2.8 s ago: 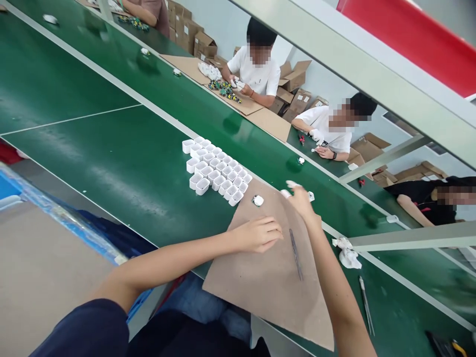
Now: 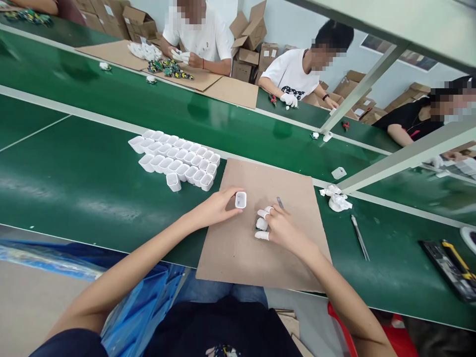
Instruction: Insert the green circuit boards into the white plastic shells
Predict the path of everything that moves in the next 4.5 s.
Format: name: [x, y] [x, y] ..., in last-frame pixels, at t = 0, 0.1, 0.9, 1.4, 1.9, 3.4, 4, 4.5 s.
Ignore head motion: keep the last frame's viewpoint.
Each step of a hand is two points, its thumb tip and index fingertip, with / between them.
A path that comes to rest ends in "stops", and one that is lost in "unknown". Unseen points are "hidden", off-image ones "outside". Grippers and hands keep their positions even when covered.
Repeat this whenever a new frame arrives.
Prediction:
white plastic shell: [240, 200] [248, 193] [257, 217] [258, 218] [257, 219] [261, 219] [259, 219] [260, 215]
green circuit board with white cap: [262, 224] [261, 223] [272, 198] [274, 198] [275, 201] [271, 205] [268, 206] [272, 202]
left hand: [242, 209]/[247, 193] [247, 203]/[253, 188] [257, 222]/[270, 203] [257, 222]/[271, 204] [253, 223]/[268, 207] [256, 224]/[270, 205] [255, 221]/[269, 209] [257, 220]/[269, 203]
right hand: [261, 229]/[261, 226] [263, 226]/[261, 228] [264, 231]/[270, 210] [264, 231]/[270, 207] [261, 228]/[269, 205] [257, 221]/[257, 207] [262, 219]/[259, 219] [265, 220]/[257, 216]

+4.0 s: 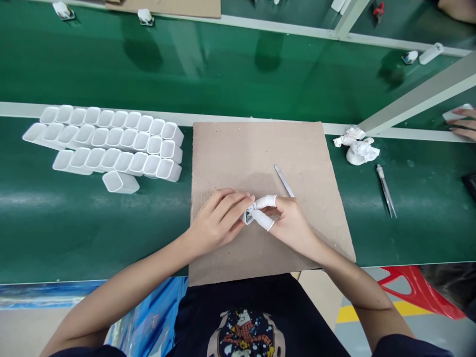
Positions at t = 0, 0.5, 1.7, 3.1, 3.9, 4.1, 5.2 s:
white plastic shell: [248, 214] [247, 209] [248, 215] [250, 209] [266, 128] [264, 102] [338, 102]
white plastic shell: [120, 182] [120, 182] [120, 182] [120, 182] [120, 182] [120, 182] [183, 193]
left hand: [244, 213]/[259, 200] [246, 212]/[257, 191] [248, 216]/[260, 198] [246, 215]/[256, 194] [240, 206]/[244, 188] [244, 210]/[248, 204] [241, 207]/[236, 193]
right hand: [253, 211]/[248, 212] [258, 212]/[245, 209] [249, 212]/[254, 216] [247, 211]/[252, 211] [260, 132]/[266, 134] [259, 97]/[268, 93] [172, 206]/[198, 205]

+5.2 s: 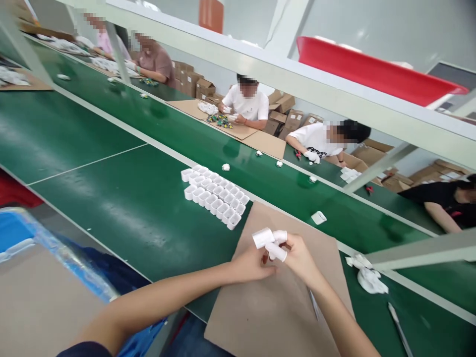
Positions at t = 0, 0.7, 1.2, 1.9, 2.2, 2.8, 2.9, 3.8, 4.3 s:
white plastic shell: [263, 238] [273, 271] [265, 264] [267, 267] [273, 276] [274, 275] [275, 272] [268, 238] [269, 242]
green circuit board with white cap: [226, 167] [226, 167] [226, 167] [226, 167] [226, 167] [265, 187] [271, 192] [285, 250] [286, 251]
left hand: [275, 271]/[275, 258] [289, 279]/[289, 263] [275, 261]/[275, 260] [271, 263]/[271, 260] [279, 288]/[280, 266] [279, 293]/[283, 270] [280, 293]/[285, 271] [273, 245]/[273, 231] [272, 250]/[275, 236]
right hand: [263, 241]/[263, 249] [288, 287]/[279, 276] [276, 281]/[268, 271] [275, 274]/[269, 266] [289, 244]/[281, 246] [263, 190]/[267, 187] [267, 196]/[270, 193] [280, 259]/[278, 259] [273, 263]/[276, 257]

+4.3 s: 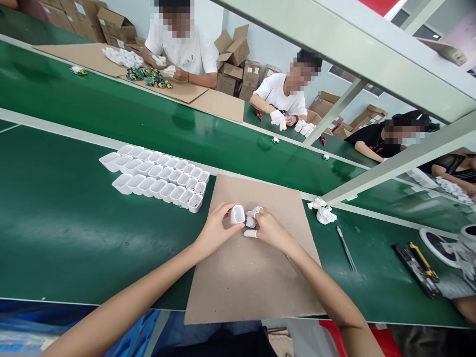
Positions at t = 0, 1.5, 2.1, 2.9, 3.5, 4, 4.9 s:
white plastic shell: [237, 215] [251, 238] [248, 248] [247, 248] [248, 244] [248, 248] [251, 240]
green circuit board with white cap: [251, 222] [271, 244] [248, 266] [243, 258] [240, 255] [242, 257] [242, 249]
left hand: [241, 222]/[242, 207] [251, 247]/[257, 227] [253, 256]/[256, 236] [249, 253]/[252, 234] [247, 249]/[252, 230] [243, 243]/[255, 236] [251, 246]/[260, 228]
right hand: [247, 230]/[248, 225] [276, 244]/[278, 222] [256, 263]/[262, 240] [253, 254]/[259, 231] [258, 254]/[269, 215] [249, 257]/[247, 227] [249, 243]/[248, 232]

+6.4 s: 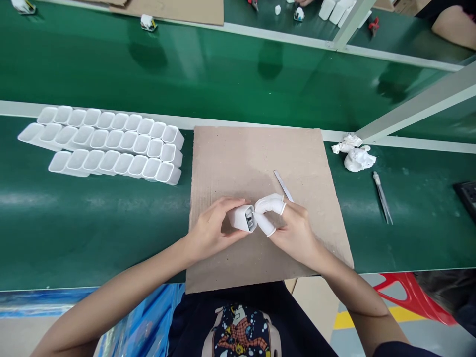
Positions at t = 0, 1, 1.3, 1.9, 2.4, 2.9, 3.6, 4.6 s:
left hand: [250, 228]/[248, 203] [248, 232]/[240, 202] [248, 237]/[238, 202] [248, 246]/[243, 207] [248, 239]/[238, 212] [249, 236]/[237, 212] [249, 230]/[251, 217] [249, 232]/[252, 217]
right hand: [261, 211]/[255, 216] [255, 231]/[242, 213] [254, 235]/[244, 223] [250, 240]/[245, 217] [245, 236]/[249, 213] [246, 236]/[246, 213] [257, 214]/[254, 216] [256, 214]/[253, 220]

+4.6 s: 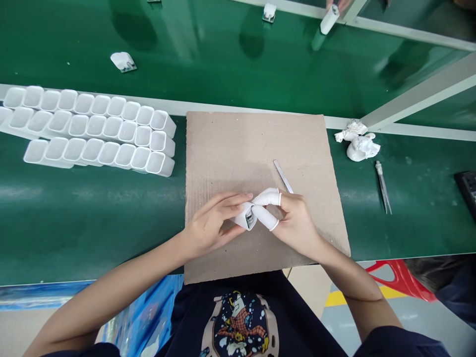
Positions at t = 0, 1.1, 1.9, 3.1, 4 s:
white plastic shell: [245, 216] [244, 214] [246, 213] [293, 85] [293, 85]
white plastic shell: [159, 165] [159, 165] [159, 165] [159, 165] [199, 189]
green circuit board with white cap: [123, 61] [123, 61] [123, 61] [123, 61] [194, 269]
left hand: [247, 224]/[250, 211] [247, 222]/[248, 214] [246, 220]/[251, 211] [206, 181]/[211, 179] [190, 202]/[201, 202]
right hand: [255, 207]/[251, 213] [259, 207]/[255, 216] [258, 203]/[252, 211] [238, 87]/[240, 73] [246, 211]/[243, 203]

